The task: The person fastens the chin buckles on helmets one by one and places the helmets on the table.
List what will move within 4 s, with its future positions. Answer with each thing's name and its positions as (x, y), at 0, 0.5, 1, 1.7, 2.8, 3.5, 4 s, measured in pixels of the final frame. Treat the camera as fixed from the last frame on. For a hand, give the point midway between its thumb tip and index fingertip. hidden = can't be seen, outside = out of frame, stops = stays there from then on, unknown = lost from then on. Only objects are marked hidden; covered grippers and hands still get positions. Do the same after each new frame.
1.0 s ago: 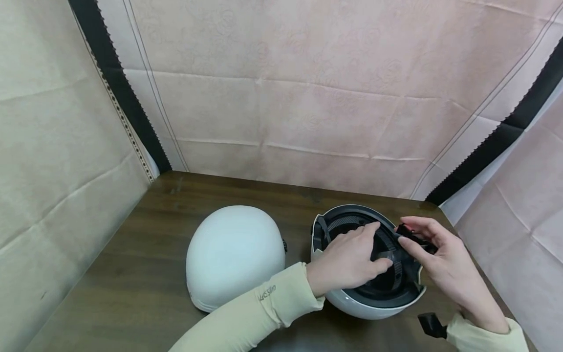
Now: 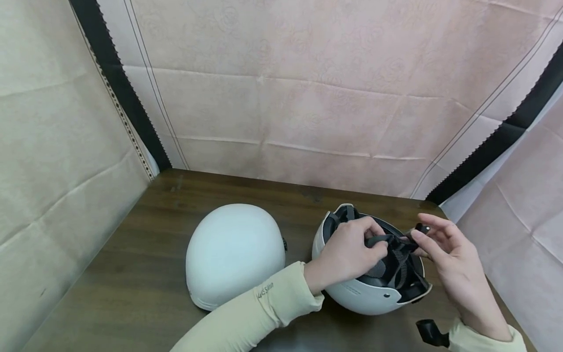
left hand: (383, 242) (380, 224) (381, 227) (379, 231) (384, 239) (384, 242) (386, 243)
right hand: (413, 226) (429, 233) (404, 239) (394, 239) (392, 243) stops

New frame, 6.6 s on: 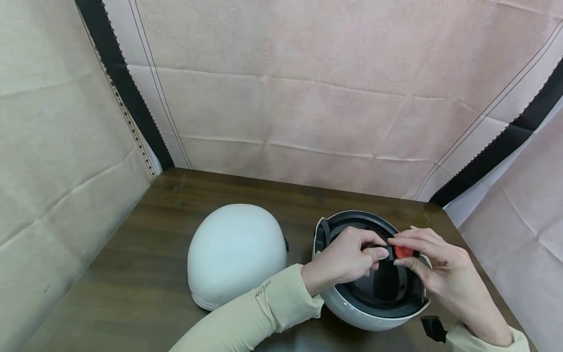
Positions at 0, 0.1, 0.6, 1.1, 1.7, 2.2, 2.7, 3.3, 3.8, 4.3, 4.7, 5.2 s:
white helmet: (372, 272) (372, 272) (375, 276) (374, 275) (374, 276) (374, 276) (376, 276) (378, 276) stops
left hand: (387, 254) (387, 255) (372, 253) (339, 241) (325, 239) (322, 247) (324, 256) (327, 257) (331, 252) (335, 253) stops
right hand: (396, 253) (396, 252) (389, 259) (388, 262) (391, 253) (407, 254) (419, 255) (427, 267) (426, 268) (420, 272) (417, 274) (427, 261)

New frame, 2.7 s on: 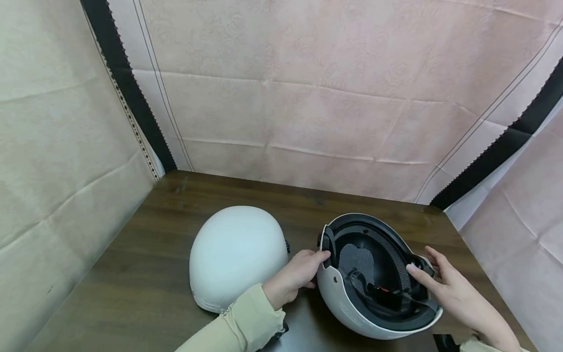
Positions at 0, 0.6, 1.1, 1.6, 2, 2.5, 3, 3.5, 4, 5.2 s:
left hand: (324, 257) (328, 259) (332, 254) (336, 255) (336, 256) (336, 255) (341, 259) (338, 258) (340, 260) (350, 254)
right hand: (419, 256) (427, 268) (426, 269) (420, 274) (417, 275) (427, 262) (387, 285) (384, 285) (386, 277) (369, 275)

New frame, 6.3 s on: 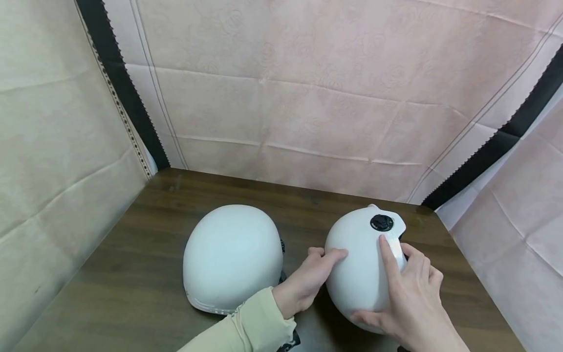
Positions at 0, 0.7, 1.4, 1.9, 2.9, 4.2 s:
white helmet: (369, 269) (376, 265) (379, 260) (383, 259) (384, 263) (386, 269)
right hand: (366, 277) (378, 272) (395, 260) (410, 259) (416, 259) (420, 255)

